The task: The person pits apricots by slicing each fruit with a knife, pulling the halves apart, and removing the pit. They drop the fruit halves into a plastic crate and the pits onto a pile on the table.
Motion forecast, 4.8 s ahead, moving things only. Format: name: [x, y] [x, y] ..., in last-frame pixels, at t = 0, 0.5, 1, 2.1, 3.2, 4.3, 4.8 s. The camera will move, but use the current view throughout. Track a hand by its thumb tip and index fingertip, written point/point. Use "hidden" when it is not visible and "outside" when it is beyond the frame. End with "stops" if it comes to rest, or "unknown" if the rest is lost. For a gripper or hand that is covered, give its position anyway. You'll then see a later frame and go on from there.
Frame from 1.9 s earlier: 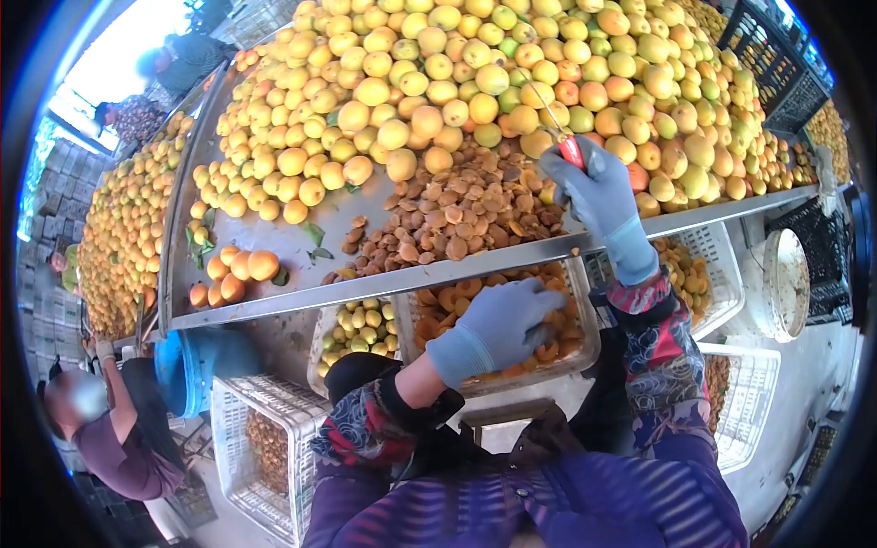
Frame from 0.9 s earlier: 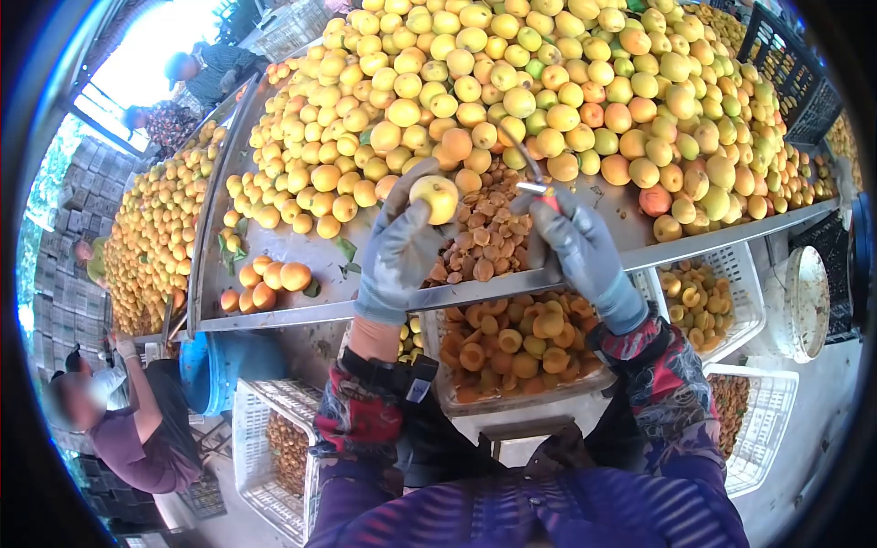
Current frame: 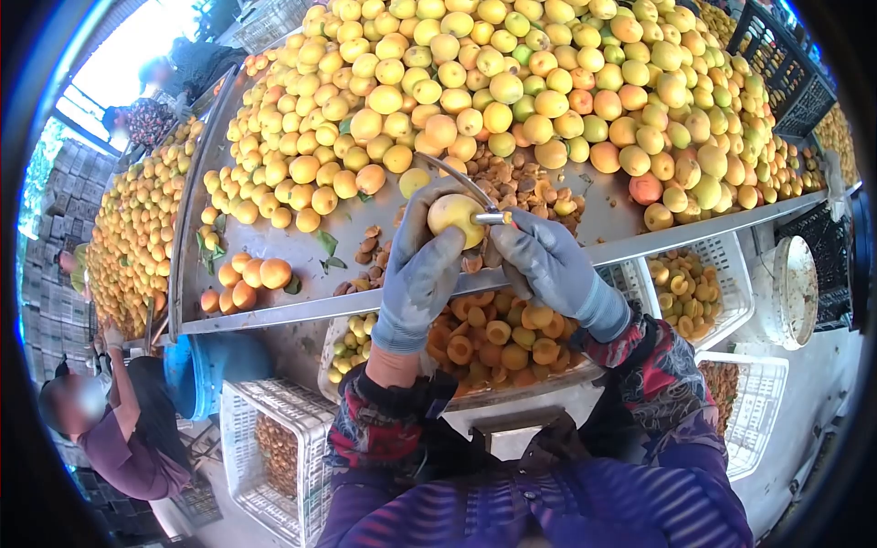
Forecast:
red-handled curved knife: [495, 214] [479, 212] [481, 194] [471, 214] [463, 200] [460, 220] [458, 221]
yellow-orange apricot: [455, 221] [442, 220] [452, 201] [423, 199] [418, 170] [402, 193] [410, 196]
left hand: [455, 234]/[464, 191] [445, 222]/[449, 194] [462, 200]/[454, 179] [409, 203]/[431, 165] [426, 188]/[421, 144] [394, 201]/[408, 162] [420, 208]/[419, 170]
right hand: [502, 234]/[484, 251] [474, 229]/[462, 237] [475, 206]/[478, 215] [483, 234]/[467, 244] [472, 210]/[470, 244] [471, 228]/[476, 259] [470, 233]/[465, 254]

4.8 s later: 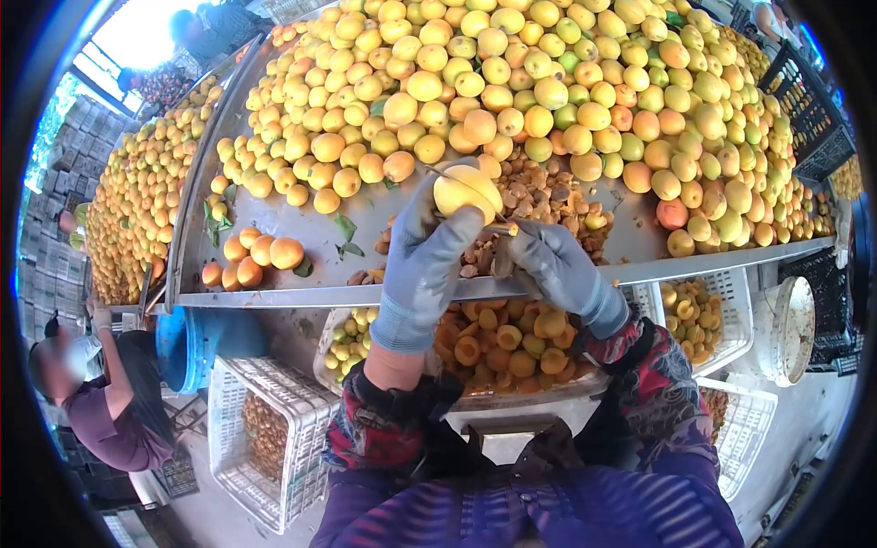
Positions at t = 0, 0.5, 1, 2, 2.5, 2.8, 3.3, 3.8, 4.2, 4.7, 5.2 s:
red-handled curved knife: [504, 226] [505, 221] [494, 222] [541, 169] [546, 182] [544, 190] [569, 180] [561, 198] [571, 192] stops
yellow-orange apricot: [466, 195] [468, 190] [460, 187] [501, 197] [519, 213] [522, 222] [519, 224] [536, 238] [539, 232] [550, 251] [543, 241]
left hand: [474, 208]/[472, 167] [488, 205]/[471, 152] [460, 190]/[452, 149] [507, 209]/[485, 164] [517, 210]/[518, 183] [521, 222]/[515, 194] [460, 201]/[517, 207] [533, 255]/[516, 209] [548, 250]/[531, 200] [557, 270]/[550, 206] [550, 266]/[536, 195]
right hand: [519, 241]/[505, 260] [522, 243]/[501, 241] [516, 237]/[499, 259] [545, 200]/[533, 194] [525, 216]/[514, 199] [517, 223]/[513, 213] [555, 208]/[524, 215] [563, 225]/[539, 231] [551, 220]/[542, 225] [587, 228]/[555, 252] [567, 215]/[549, 231]

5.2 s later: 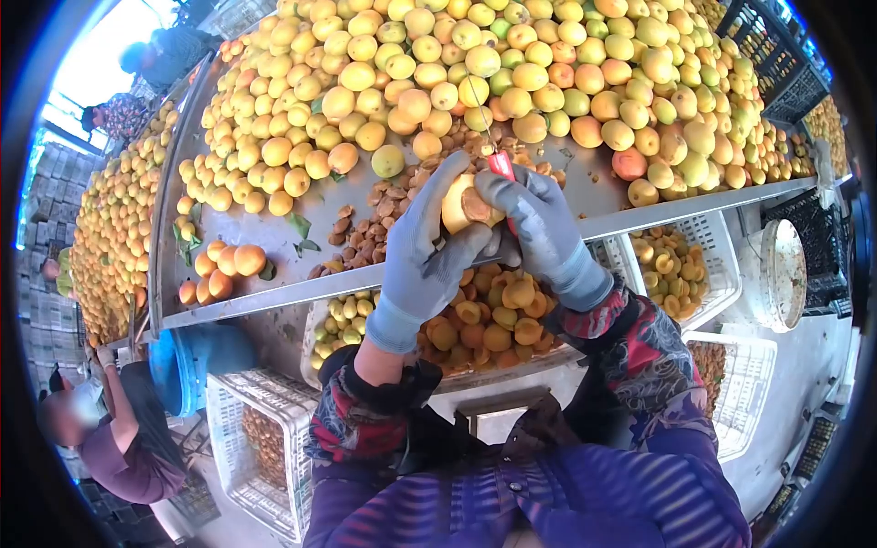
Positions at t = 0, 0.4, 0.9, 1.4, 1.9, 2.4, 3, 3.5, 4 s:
red-handled curved knife: [495, 153] [509, 138] [480, 159] [467, 174] [467, 167] [469, 160] [483, 146] [506, 162] [526, 140]
yellow-orange apricot: [470, 204] [479, 194] [457, 203] [442, 192] hidden hidden [465, 194] [488, 187] [526, 337]
left hand: [482, 228]/[455, 159] [481, 230]/[464, 160] [459, 220]/[443, 173] [441, 223]/[433, 177] [450, 214]/[455, 175] [457, 210]/[464, 174] [438, 197]/[447, 171] [475, 203]/[466, 152] [427, 194]/[422, 164]
right hand: [489, 173]/[478, 193] [495, 162]/[485, 190] [472, 190]/[468, 198] [460, 214]/[466, 201] [466, 199]/[479, 194] [463, 197]/[485, 200] [477, 180]/[481, 188] [522, 165]/[502, 201] [530, 146]/[500, 172]

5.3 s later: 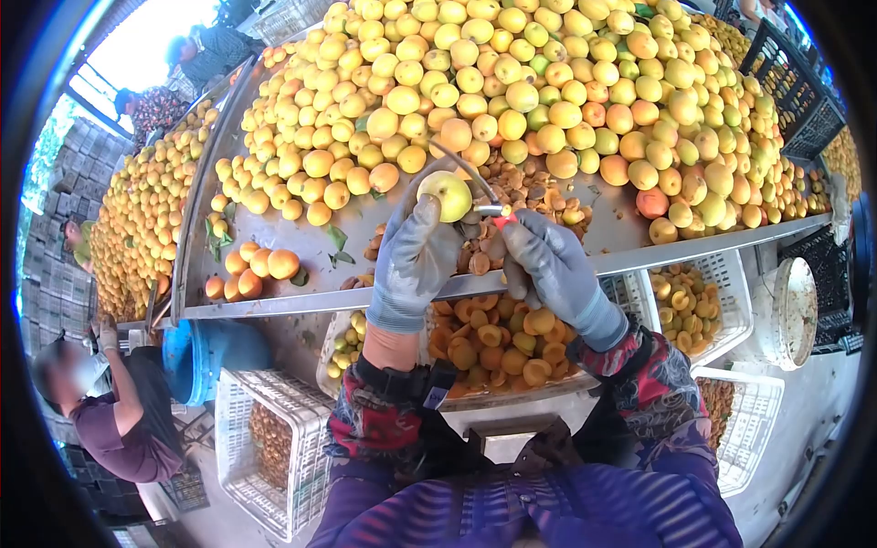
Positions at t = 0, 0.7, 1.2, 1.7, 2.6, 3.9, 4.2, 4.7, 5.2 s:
red-handled curved knife: [499, 210] [486, 233] [482, 224] [476, 230] [475, 235] [481, 232] [473, 230] [515, 202] [546, 170]
yellow-green apricot: [444, 197] [449, 203] [447, 194] [436, 191] [435, 196] [447, 198] [447, 197] [424, 195] [513, 223]
left hand: [428, 201]/[455, 163] [443, 209]/[457, 168] [458, 203]/[440, 164] [424, 190]/[430, 166] [407, 190]/[433, 181] [428, 192]/[443, 177] [427, 197]/[445, 184] [408, 189]/[437, 182] [529, 238]/[494, 173]
right hand: [517, 222]/[503, 252] [488, 251]/[482, 264] [481, 246]/[483, 254] [475, 247]/[484, 254] [471, 255]/[486, 254] [477, 254]/[485, 248] [495, 243]/[480, 278] [497, 235]/[488, 240] [525, 186]/[515, 183]

